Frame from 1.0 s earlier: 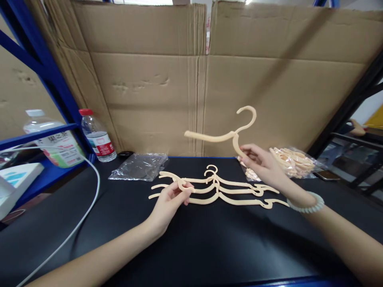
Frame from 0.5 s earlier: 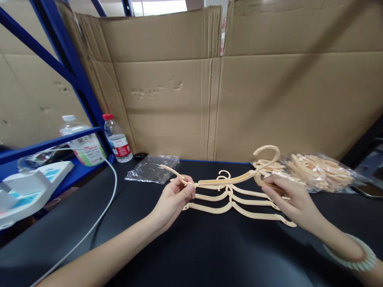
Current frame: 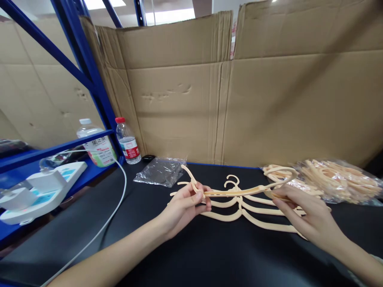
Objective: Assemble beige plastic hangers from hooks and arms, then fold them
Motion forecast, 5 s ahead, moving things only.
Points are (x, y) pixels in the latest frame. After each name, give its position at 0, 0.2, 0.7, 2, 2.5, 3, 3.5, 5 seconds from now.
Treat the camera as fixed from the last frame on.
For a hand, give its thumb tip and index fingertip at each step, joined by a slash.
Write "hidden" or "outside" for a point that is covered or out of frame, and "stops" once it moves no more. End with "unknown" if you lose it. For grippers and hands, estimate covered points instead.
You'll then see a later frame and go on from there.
beige folding plastic hanger: (256, 190) (257, 191) (253, 194) (244, 194) (246, 182) (241, 207) (243, 210) (238, 197)
beige folding plastic hanger: (241, 210) (241, 210) (241, 210) (241, 210) (241, 210) (241, 210) (241, 210) (239, 193)
left hand: (205, 193)/(202, 194) (205, 192)/(204, 193) (206, 195)/(201, 197) (198, 201)/(195, 197) (207, 210)/(205, 207) (222, 253)/(242, 233) (222, 251)/(237, 228) (214, 210)/(212, 189)
right hand: (277, 200)/(273, 197) (276, 200)/(272, 198) (275, 204)/(270, 201) (270, 208)/(264, 207) (268, 200)/(265, 201) (262, 215)/(263, 222) (266, 227)/(270, 231) (247, 211)/(249, 186)

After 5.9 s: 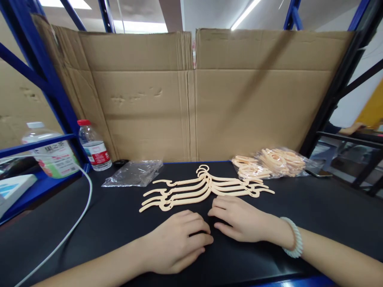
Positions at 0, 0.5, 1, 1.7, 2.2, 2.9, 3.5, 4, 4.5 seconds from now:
beige folding plastic hanger: (209, 187) (209, 187) (209, 187) (209, 187) (211, 189) (216, 172) (206, 182) (204, 176) (198, 174)
left hand: (202, 249)/(217, 245) (195, 243)/(212, 243) (199, 242)/(207, 229) (194, 236)/(201, 216) (194, 238)/(203, 228) (191, 233)/(201, 228) (183, 201)/(183, 180) (181, 193)/(182, 191) (182, 190)/(179, 187)
right hand: (217, 225)/(212, 222) (217, 223)/(212, 223) (225, 223)/(217, 227) (231, 196)/(225, 194) (233, 197)/(229, 195) (235, 186)/(234, 186) (232, 196)/(222, 194) (239, 184)/(235, 183) (234, 185)/(231, 173)

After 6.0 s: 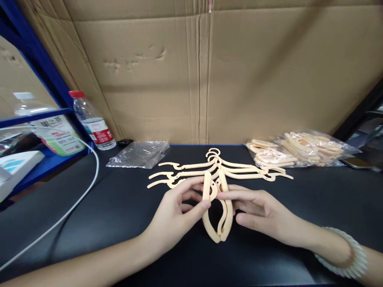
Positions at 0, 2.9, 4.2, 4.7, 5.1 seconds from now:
right hand: (235, 218)/(217, 197) (247, 187)/(239, 186) (249, 187)/(240, 187) (256, 178)/(247, 176) (263, 165)/(256, 166)

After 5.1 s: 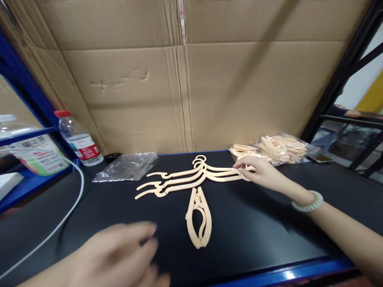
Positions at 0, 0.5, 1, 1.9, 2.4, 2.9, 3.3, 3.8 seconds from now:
beige folding plastic hanger: (205, 175) (204, 178) (210, 158) (201, 167) (200, 165) (201, 167) (198, 162) (199, 183)
right hand: (240, 168)/(235, 169) (230, 183)/(228, 184) (235, 173)/(235, 173) (231, 180)/(224, 178) (234, 175)/(235, 172) (239, 171)/(236, 169) (235, 173)/(230, 168) (233, 171)/(229, 164)

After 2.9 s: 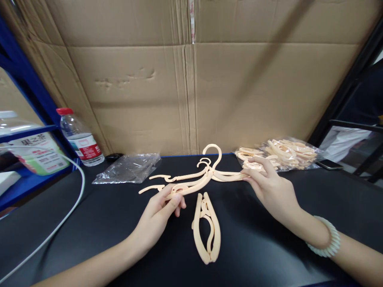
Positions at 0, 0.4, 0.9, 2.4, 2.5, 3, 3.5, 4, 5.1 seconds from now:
beige folding plastic hanger: (206, 227) (206, 227) (206, 227) (206, 227) (206, 227) (207, 228) (203, 213) (203, 213) (200, 213)
beige folding plastic hanger: (211, 171) (208, 166) (210, 189) (211, 213) (211, 216) (228, 200) (224, 207) stops
left hand: (183, 193)/(183, 203) (181, 189)/(182, 198) (181, 184)/(177, 181) (203, 208)/(199, 203) (205, 209)/(200, 205) (213, 264)/(220, 228) (205, 265)/(214, 224) (204, 262)/(215, 224) (201, 248)/(215, 217)
right hand: (248, 175)/(244, 174) (245, 179)/(239, 172) (244, 176)/(238, 168) (242, 250)/(217, 223) (242, 252)/(216, 227) (239, 210)/(220, 193) (232, 230)/(216, 197) (235, 234)/(217, 200) (236, 227)/(219, 192)

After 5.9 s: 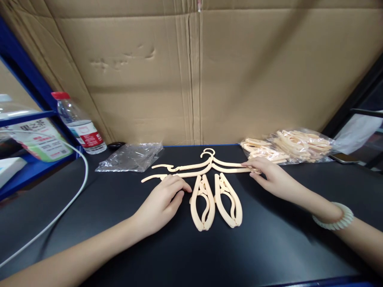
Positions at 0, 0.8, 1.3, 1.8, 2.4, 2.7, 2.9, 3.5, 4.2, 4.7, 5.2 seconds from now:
beige folding plastic hanger: (212, 165) (212, 165) (213, 155) (225, 143) (217, 150) (211, 157) (208, 159) (207, 161) (207, 161) (209, 159) (218, 209)
left hand: (183, 190)/(192, 195) (182, 191)/(192, 196) (181, 191)/(190, 190) (179, 184)/(174, 168) (174, 174)/(164, 158) (180, 177)/(171, 159) (186, 184)/(181, 166) (187, 183)/(186, 178) (187, 183)/(188, 177) (183, 181)/(177, 168) (196, 189)/(194, 188)
right hand: (251, 172)/(241, 167) (246, 172)/(245, 175) (248, 167)/(250, 169) (256, 162)/(258, 164) (254, 167)/(256, 169) (252, 170)/(253, 172) (249, 172)/(246, 171) (252, 172)/(247, 170) (251, 171)/(242, 164) (258, 165)/(251, 156) (248, 171)/(252, 166)

